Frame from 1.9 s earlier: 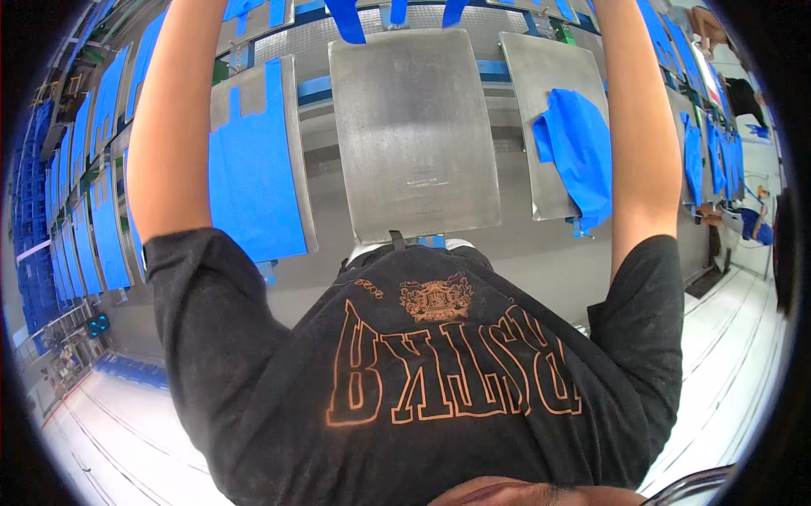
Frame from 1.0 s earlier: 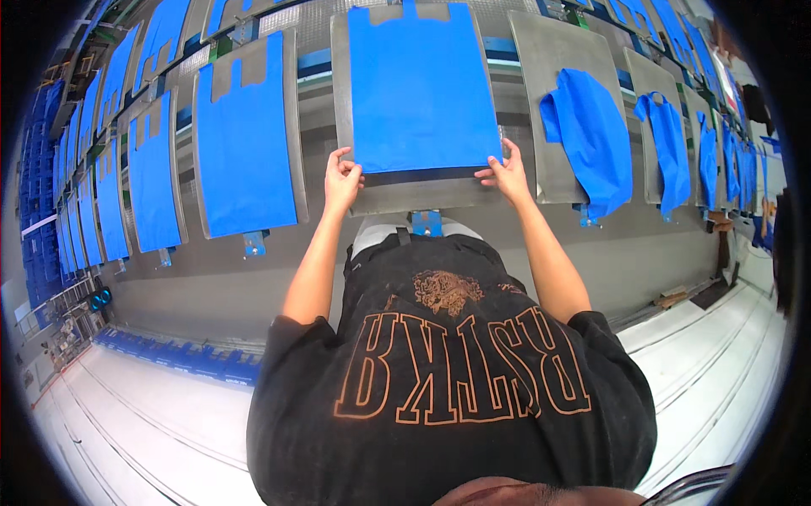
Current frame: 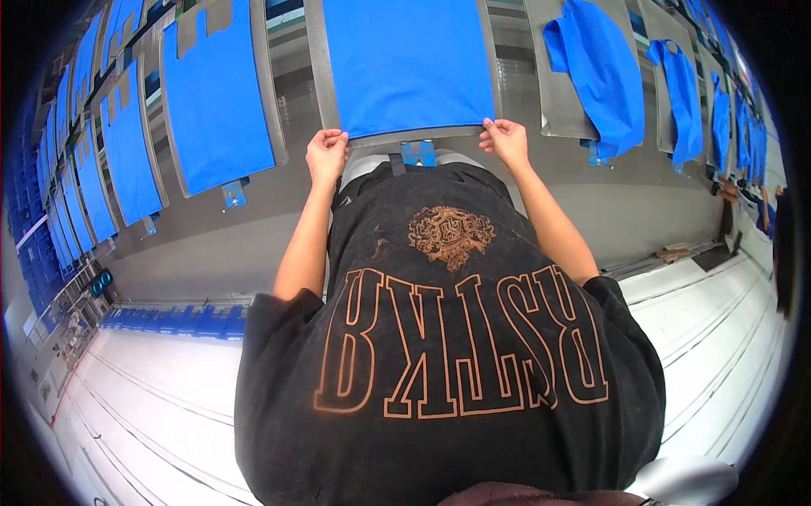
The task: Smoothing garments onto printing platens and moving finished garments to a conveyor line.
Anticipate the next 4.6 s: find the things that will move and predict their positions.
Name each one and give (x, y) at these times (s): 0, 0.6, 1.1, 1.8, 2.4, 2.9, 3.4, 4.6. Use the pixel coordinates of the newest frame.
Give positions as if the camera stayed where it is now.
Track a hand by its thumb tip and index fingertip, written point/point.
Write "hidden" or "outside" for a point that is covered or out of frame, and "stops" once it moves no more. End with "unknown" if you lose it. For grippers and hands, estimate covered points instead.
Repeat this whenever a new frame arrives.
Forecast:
plain blue vest-handle bag: (408, 63) (407, 69) (406, 75) (408, 76) (391, 48) stops
plain blue vest-handle bag: (598, 76) (598, 76) (598, 76) (598, 76) (598, 76) (598, 76) (598, 76) (578, 30)
left hand: (346, 132)/(341, 132) (342, 133)/(336, 134) (342, 139)/(336, 140) (342, 141)/(336, 143) (383, 113)/(374, 85) (337, 131)/(326, 101) (483, 122)/(468, 117) (539, 57)/(546, 57)
right hand: (484, 118)/(483, 127) (481, 117)/(481, 127) (482, 123)/(481, 131) (482, 126)/(483, 135) (461, 145)/(472, 117) (535, 153)/(544, 147) (587, 111)/(570, 118) (686, 63)/(678, 40)

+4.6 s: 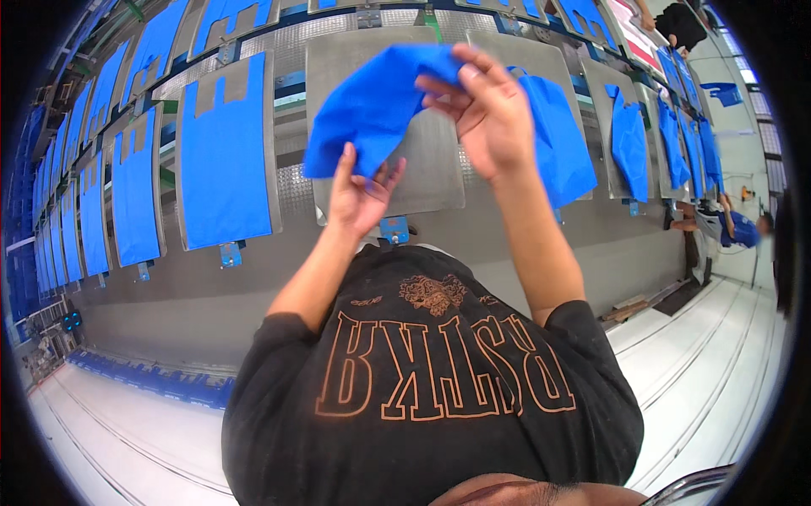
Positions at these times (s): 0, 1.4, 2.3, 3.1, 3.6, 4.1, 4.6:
plain blue vest-handle bag: (374, 104) (377, 23) (392, 134) (384, 157) (382, 159) (386, 159) (381, 139)
left hand: (342, 146)/(363, 143) (295, 40)/(299, 45) (343, 204)/(338, 207) (331, 218)/(326, 221) (331, 220)/(322, 223) (334, 222)/(325, 224) (391, 200)/(388, 171)
right hand: (473, 70)/(458, 50) (510, 31)/(500, 18) (454, 191)/(454, 196) (451, 200)/(452, 210) (450, 201)/(452, 213) (453, 204)/(456, 215) (412, 205)/(423, 171)

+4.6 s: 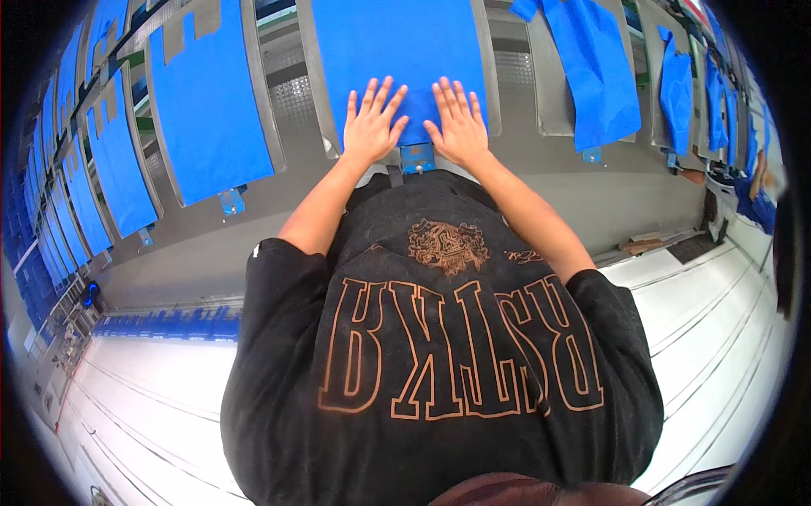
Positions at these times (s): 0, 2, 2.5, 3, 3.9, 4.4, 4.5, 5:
plain blue vest-handle bag: (596, 70) hidden hidden (506, 14) (476, 77) (478, 79) stops

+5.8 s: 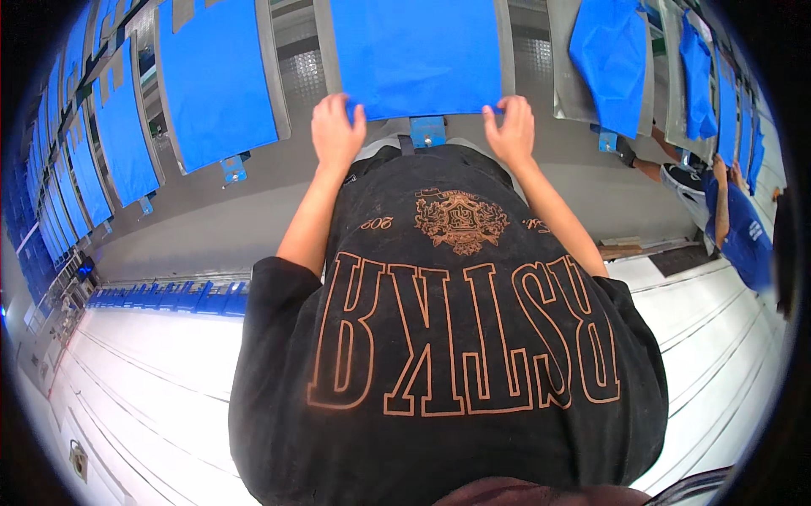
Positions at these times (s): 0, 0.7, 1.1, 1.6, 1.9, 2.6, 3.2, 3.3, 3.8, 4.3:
plain blue vest-handle bag: (417, 54) (410, 17) (425, 28) (414, 9) (424, 22) (417, 10) (414, 1) stops
left hand: (360, 109)/(347, 97) outside outside outside outside outside outside outside (396, 113)/(388, 74) (549, 108)/(529, 68)
right hand: (488, 110)/(497, 102) outside outside outside outside (534, 31)/(541, 24) outside outside (579, 92)/(605, 86) (606, 126)/(606, 131)

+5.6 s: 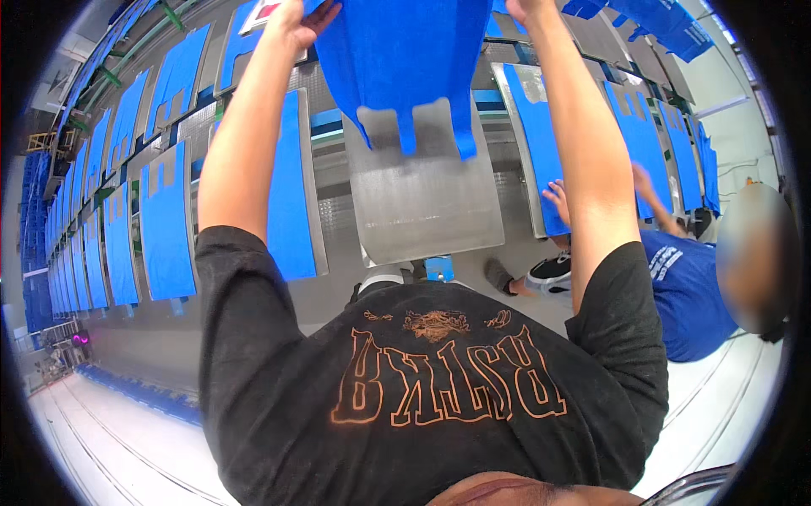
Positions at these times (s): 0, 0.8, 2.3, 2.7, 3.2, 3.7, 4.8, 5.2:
plain blue vest-handle bag: (403, 53) (416, 122) (413, 182) (411, 185) (411, 169) (422, 160) stops
left hand: outside (371, 177)/(364, 168) (367, 219)/(363, 222) (367, 222)/(362, 225) (381, 202)/(373, 189) (402, 160)/(385, 131) outside outside
right hand: outside (487, 169)/(482, 150) (465, 207)/(468, 214) (464, 210)/(467, 217) (450, 199)/(463, 182) (436, 158)/(450, 133) outside unknown

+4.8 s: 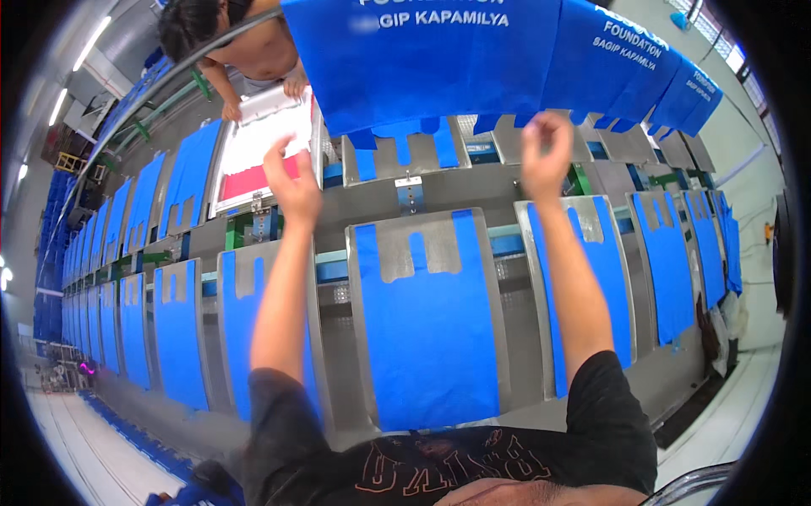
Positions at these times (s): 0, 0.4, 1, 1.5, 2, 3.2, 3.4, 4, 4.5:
blue bag with white ABS-CBN Foundation print: (424, 61) (463, 58) (255, 181) (166, 406) outside outside outside outside outside
left hand: (306, 148)/(295, 139) (325, 22)/(314, 29) (129, 224)/(133, 205) (206, 492)/(194, 441) outside outside outside outside outside
right hand: (530, 126)/(537, 119) (620, 14)/(615, 3) (139, 197)/(135, 171) (88, 446)/(80, 425) unknown

